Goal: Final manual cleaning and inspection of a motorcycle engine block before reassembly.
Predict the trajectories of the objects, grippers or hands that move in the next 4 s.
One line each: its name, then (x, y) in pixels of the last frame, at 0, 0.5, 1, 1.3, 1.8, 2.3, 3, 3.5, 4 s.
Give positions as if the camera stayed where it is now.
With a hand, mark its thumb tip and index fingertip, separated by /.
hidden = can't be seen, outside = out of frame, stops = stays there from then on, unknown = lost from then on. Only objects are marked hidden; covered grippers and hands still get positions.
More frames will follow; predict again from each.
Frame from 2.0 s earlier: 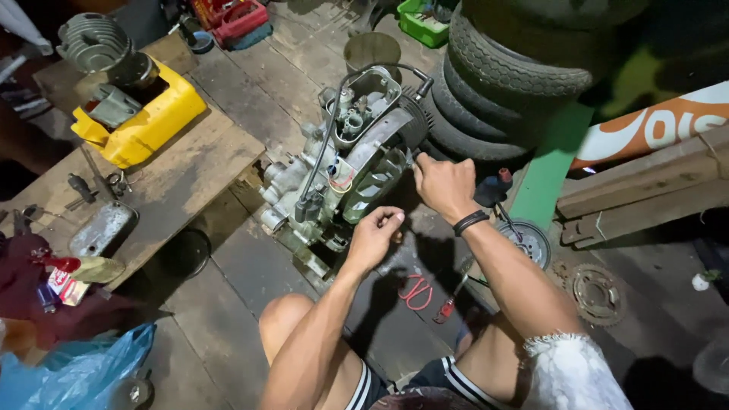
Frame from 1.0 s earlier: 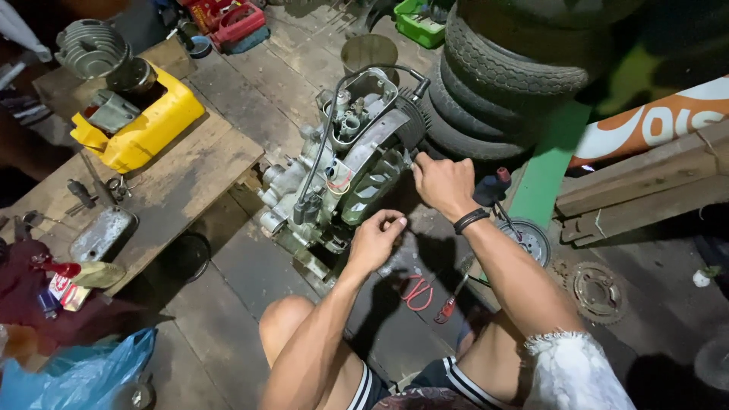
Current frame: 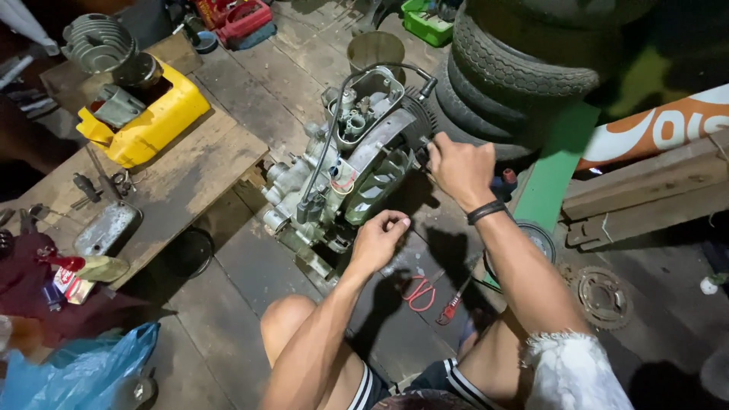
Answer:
small metal wrench: (427, 142) (418, 158) (434, 133) (419, 156) (418, 157) (419, 158) (412, 167) (427, 185) (439, 140)
right hand: (435, 148)/(443, 150) (427, 165)/(437, 165) (441, 142)/(451, 143) (430, 157)/(433, 159) (426, 162)/(430, 160) (427, 160)/(430, 157) (417, 176)/(422, 176) (431, 197)/(436, 194) (445, 146)/(440, 151)

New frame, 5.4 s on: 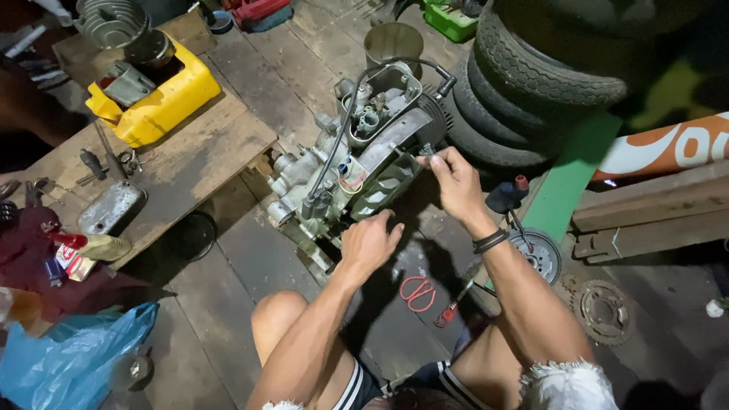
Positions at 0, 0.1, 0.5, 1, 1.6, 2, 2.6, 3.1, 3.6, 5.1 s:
small metal wrench: (428, 153) (426, 152) (423, 156) (412, 174) (408, 158) (405, 152) (405, 155) (406, 156) (403, 153) (408, 161)
right hand: (434, 159)/(428, 167) (432, 160)/(428, 166) (426, 163)/(424, 169) (420, 182)/(417, 187) (418, 172)/(413, 183) stops

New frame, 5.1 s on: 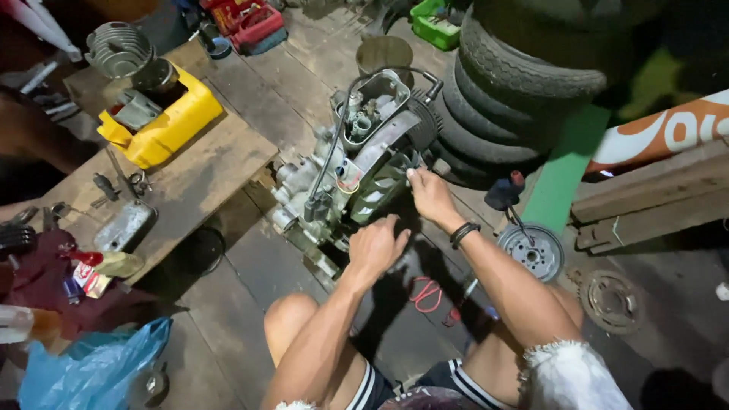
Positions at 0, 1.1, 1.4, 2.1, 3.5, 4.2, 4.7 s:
small metal wrench: (403, 163) (406, 161) (406, 164) (413, 162) (432, 144) (411, 161) (382, 196)
left hand: (403, 234)/(394, 222) (404, 234)/(395, 221) (405, 234)/(396, 221) (404, 234)/(401, 220) (396, 222)/(388, 232) (368, 229)/(376, 242) (378, 229)/(380, 243)
right hand: (413, 171)/(410, 188) (411, 170)/(411, 186) (412, 170)/(413, 186) (417, 171)/(418, 189) (424, 155)/(429, 156) (404, 170)/(409, 167) (378, 204)/(391, 199)

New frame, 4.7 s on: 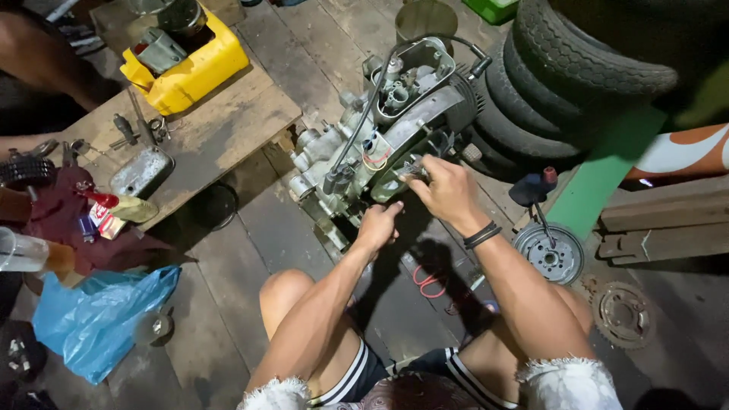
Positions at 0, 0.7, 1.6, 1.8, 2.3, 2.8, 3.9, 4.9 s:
small metal wrench: (411, 172) (407, 184) (408, 186) (410, 183) (440, 160) (443, 160) (417, 166) (421, 165)
left hand: (400, 206)/(399, 221) (405, 204)/(402, 208) (397, 210)/(389, 214) (392, 210)/(385, 207) (396, 196)/(395, 186) stops
right hand: (407, 180)/(421, 176) (420, 191)/(421, 187) (421, 194)/(426, 187) (423, 191)/(432, 189) (458, 163)/(460, 165) (457, 165)/(463, 165) (427, 170)/(436, 171) (429, 169)/(442, 170)

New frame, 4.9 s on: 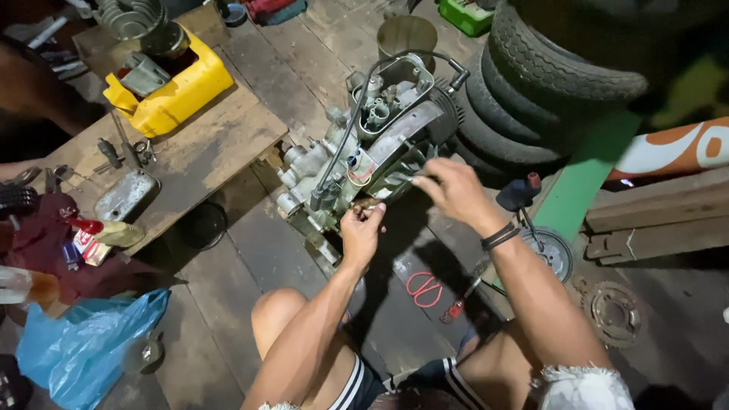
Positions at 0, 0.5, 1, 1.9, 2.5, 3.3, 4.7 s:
right hand: (415, 181)/(427, 182) (422, 184)/(429, 183) (427, 191)/(423, 183) (420, 184)/(417, 178) (418, 184)/(420, 177) (416, 185)/(420, 182) (410, 188)/(414, 191)

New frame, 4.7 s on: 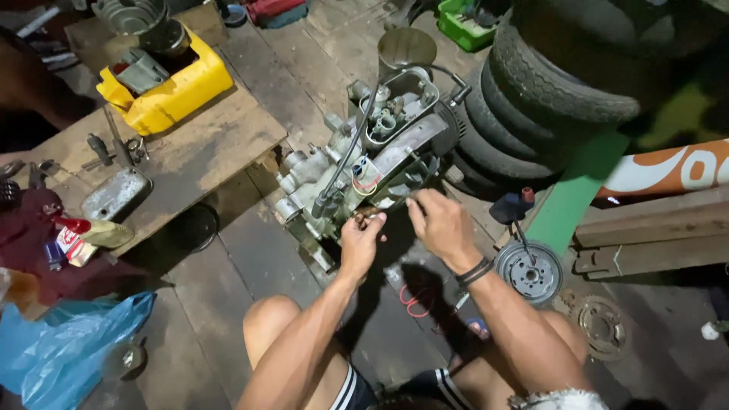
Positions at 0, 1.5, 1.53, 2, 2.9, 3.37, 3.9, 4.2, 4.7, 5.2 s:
right hand: (411, 202)/(415, 205) (414, 199)/(417, 203) (416, 198)/(420, 202) (421, 196)/(431, 201) (415, 203)/(419, 198) (413, 196)/(420, 201) (417, 196)/(425, 197) (415, 200)/(420, 197) stops

